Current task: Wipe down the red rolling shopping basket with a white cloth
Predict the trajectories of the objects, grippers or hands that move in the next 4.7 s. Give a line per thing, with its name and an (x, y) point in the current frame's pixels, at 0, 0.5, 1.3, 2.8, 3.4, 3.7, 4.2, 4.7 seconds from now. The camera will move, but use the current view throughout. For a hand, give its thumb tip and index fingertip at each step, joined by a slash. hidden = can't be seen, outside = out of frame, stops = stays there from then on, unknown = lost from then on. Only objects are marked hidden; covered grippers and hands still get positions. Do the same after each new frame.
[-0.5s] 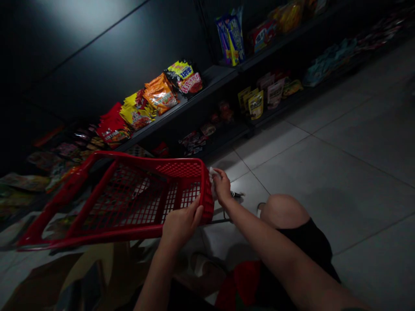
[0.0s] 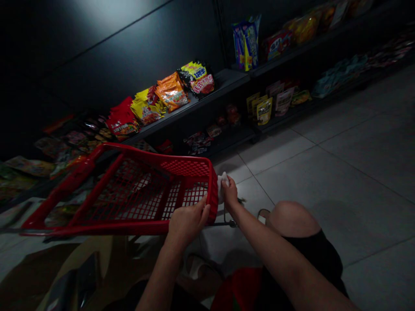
red rolling shopping basket: (139, 192) (140, 193) (138, 200) (156, 211) (176, 214) (184, 215) (182, 207) (184, 201)
white cloth: (222, 184) (228, 214) (217, 208) (190, 295) (196, 267) (196, 157) (197, 248) (193, 133)
left hand: (207, 207)/(206, 195) (216, 210)/(214, 196) (203, 245)/(205, 240) (138, 258)/(125, 237) unknown
right hand: (223, 181)/(224, 177) (224, 214)/(226, 206) (217, 203)/(208, 198) (188, 277)/(177, 279) (199, 245)/(185, 251) (197, 155)/(189, 155) (200, 255)/(194, 259) (193, 128)/(185, 128)

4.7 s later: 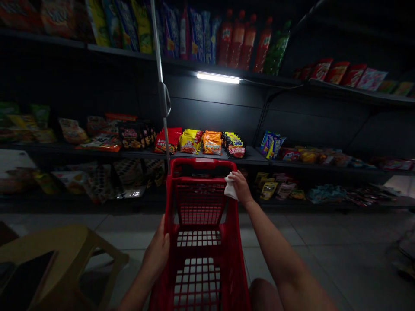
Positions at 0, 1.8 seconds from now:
red rolling shopping basket: (200, 240) (195, 248)
white cloth: (231, 187) (233, 281)
left hand: (167, 233)/(164, 215) (162, 241)/(160, 221)
right hand: (233, 183)/(227, 180) (233, 274)/(227, 276)

